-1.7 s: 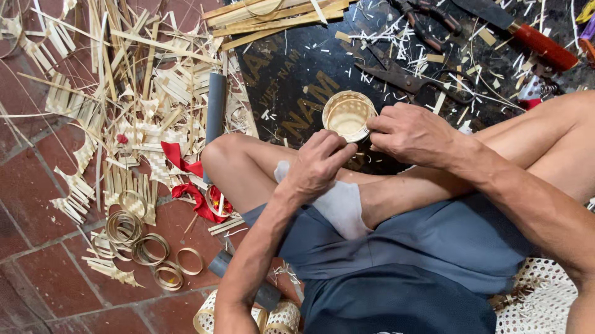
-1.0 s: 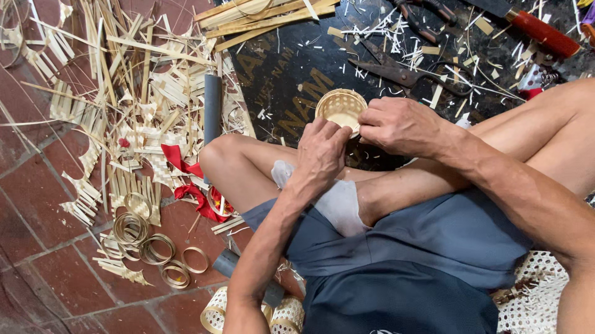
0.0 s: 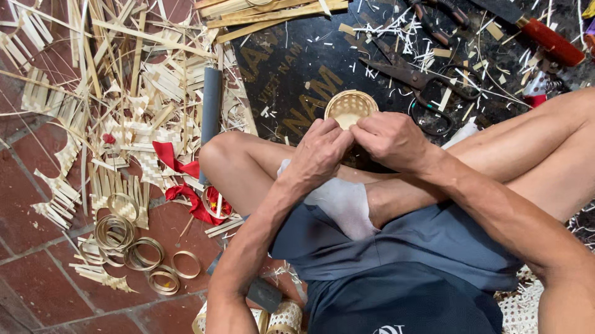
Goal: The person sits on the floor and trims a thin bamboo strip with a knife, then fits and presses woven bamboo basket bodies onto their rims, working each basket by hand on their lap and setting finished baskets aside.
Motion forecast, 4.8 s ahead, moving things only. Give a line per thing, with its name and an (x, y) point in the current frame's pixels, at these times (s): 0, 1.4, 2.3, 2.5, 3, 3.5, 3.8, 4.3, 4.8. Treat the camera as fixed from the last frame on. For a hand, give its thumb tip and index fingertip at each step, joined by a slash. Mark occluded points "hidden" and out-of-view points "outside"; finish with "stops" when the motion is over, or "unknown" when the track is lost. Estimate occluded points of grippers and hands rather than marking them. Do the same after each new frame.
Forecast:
small woven bamboo basket: (351, 111) (332, 192) (349, 204) (344, 204) (315, 193) (309, 188) (307, 182) (323, 179) (322, 173)
thin bamboo rim strip: (351, 93) (333, 175) (363, 206) (353, 204) (312, 167) (301, 149) (305, 143) (318, 147) (313, 135)
left hand: (343, 145)/(346, 143) (347, 237)/(352, 217) (359, 266)/(359, 239) (354, 254)/(355, 231) (321, 232)/(325, 219) (294, 211)/(304, 196) (293, 203)/(302, 190) (318, 215)/(327, 199) (318, 193)/(322, 175)
right hand: (363, 137)/(362, 131) (368, 216)/(357, 203) (408, 178)/(405, 173) (402, 206)/(401, 200) (344, 220)/(348, 205) (354, 193)/(346, 187) (360, 182)/(356, 173) (350, 206)/(357, 197) (355, 185)/(356, 171)

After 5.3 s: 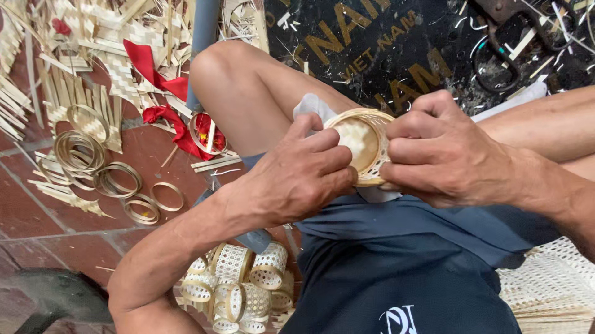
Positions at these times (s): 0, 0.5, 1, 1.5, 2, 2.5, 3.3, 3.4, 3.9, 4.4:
small woven bamboo basket: (358, 146) (366, 154) (397, 188) (371, 160) (355, 142) (356, 140) (352, 138) (350, 138) (352, 136) (347, 139)
thin bamboo rim strip: (359, 113) (372, 124) (395, 178) (365, 150) (355, 119) (356, 140) (344, 134) (341, 133) (342, 130) (339, 121)
left hand: (351, 189)/(349, 180) (348, 208)/(357, 196) (354, 235)/(375, 218) (344, 209)/(360, 192) (345, 188)/(356, 166) (346, 185)/(352, 163) (341, 174)/(341, 159) (340, 172)/(340, 159) (344, 174)/(345, 159) (343, 179)/(355, 158)
right hand: (390, 180)/(384, 170) (414, 201)/(397, 184) (447, 241)/(424, 222) (404, 208)/(396, 193) (394, 187)/(379, 175) (396, 185)/(380, 166) (371, 167)/(391, 166) (366, 168)/(388, 163) (381, 174)/(391, 167) (380, 178)/(380, 168)

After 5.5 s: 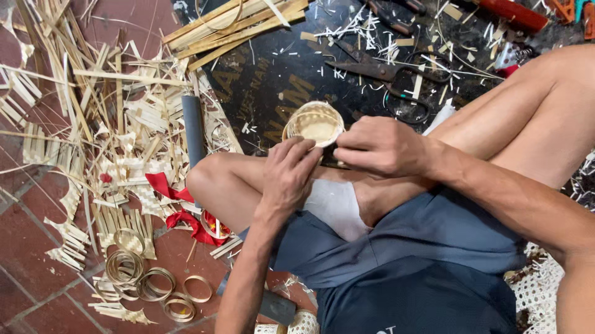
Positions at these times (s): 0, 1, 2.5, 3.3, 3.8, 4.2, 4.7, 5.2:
thin bamboo rim strip: (314, 107) (250, 128) (279, 155) (313, 116) (317, 103) (316, 106) (313, 108) (306, 107)
large dark metal scissors: (386, 73) (352, 174) (401, 56) stops
left hand: (318, 163)/(320, 149) (298, 195)/(295, 189) (225, 248)/(231, 240) (324, 180)/(329, 168) (326, 161)/(328, 146) (323, 149)/(325, 143) (325, 154)/(327, 142) (317, 148)/(319, 139)
right hand: (346, 153)/(339, 142) (393, 168)/(363, 132) (408, 82)/(407, 66) (365, 157)/(351, 153) (357, 154)/(347, 144) (354, 150)/(342, 140) stops

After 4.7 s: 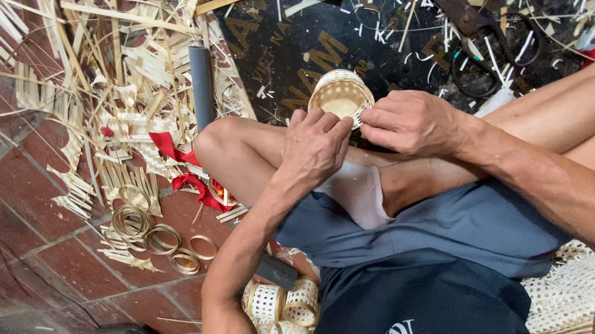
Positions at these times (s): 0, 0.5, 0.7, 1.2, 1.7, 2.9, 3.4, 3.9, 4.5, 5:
small woven bamboo basket: (341, 98) (335, 97) (333, 96) (331, 95) (333, 95) (321, 165) (291, 150) (290, 152) (300, 160) (300, 161)
thin bamboo rim strip: (340, 81) (333, 79) (332, 76) (330, 73) (329, 73) (328, 149) (279, 118) (280, 124) (294, 134) (296, 138)
left hand: (347, 135)/(350, 122) (339, 127)/(342, 118) (338, 127)/(341, 117) (336, 130)/(335, 122) (338, 129)/(339, 121) (333, 222)/(328, 211) (297, 182)/(296, 172) (299, 187)/(305, 173) (314, 195)/(310, 178) (310, 195)/(304, 176)
right hand: (378, 137)/(365, 124) (377, 139)/(368, 128) (372, 133)/(364, 121) (352, 130)/(350, 119) (365, 116)/(357, 112) (367, 208)/(357, 196) (340, 169)/(329, 158) (337, 172)/(333, 161) (352, 175)/(326, 167) (346, 176)/(327, 168)

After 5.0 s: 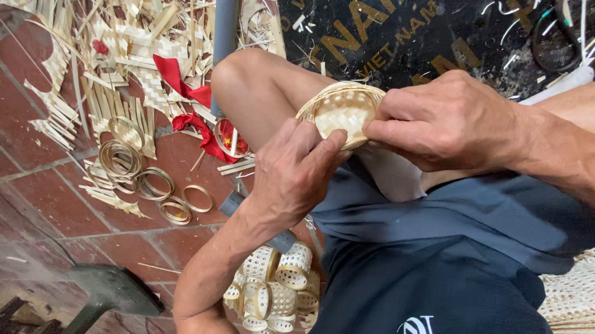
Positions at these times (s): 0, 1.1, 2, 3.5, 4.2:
small woven bamboo basket: (342, 115) (336, 118) (333, 93) (362, 92) (344, 91)
thin bamboo rim strip: (340, 87) (333, 92) (327, 49) (363, 40) (373, 85)
left hand: (342, 157)/(343, 134) (336, 157)/(344, 137) (320, 132)/(323, 108) (353, 151)/(348, 133) (355, 113)/(357, 76)
right hand: (389, 141)/(371, 128) (373, 142)/(374, 133) (359, 125)/(367, 109) (403, 137)/(397, 113) (396, 83)/(410, 90)

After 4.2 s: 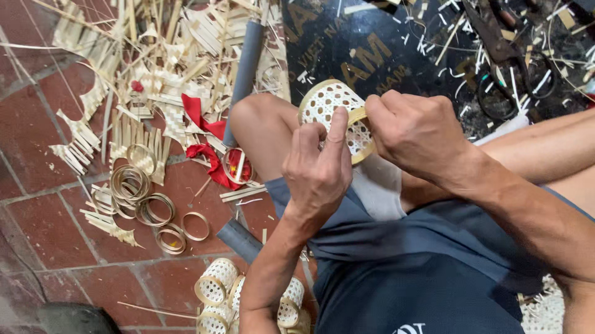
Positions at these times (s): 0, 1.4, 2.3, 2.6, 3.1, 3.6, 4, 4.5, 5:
small woven bamboo basket: (335, 119) (358, 159) (351, 155) (348, 153) (353, 157) (357, 160) (382, 160) (388, 101) (394, 100)
thin bamboo rim strip: (357, 115) (356, 128) (343, 123) (347, 122) (354, 130) (359, 141) (391, 128) (395, 93) (398, 89)
left hand: (343, 137)/(344, 105) (332, 152)/(342, 130) (333, 136)/(328, 130) (324, 139)/(321, 134) (320, 151)/(317, 135) (328, 189)/(323, 166) (376, 191)/(360, 154) (375, 118)/(367, 98) (375, 89)/(374, 82)
right hand: (375, 115)/(385, 120) (365, 138)/(370, 129) (346, 131)/(376, 134) (368, 128)/(372, 131) (384, 156)/(385, 147) (398, 160)/(389, 146) (427, 147)/(415, 142) (409, 123)/(421, 108) (411, 86)/(419, 83)

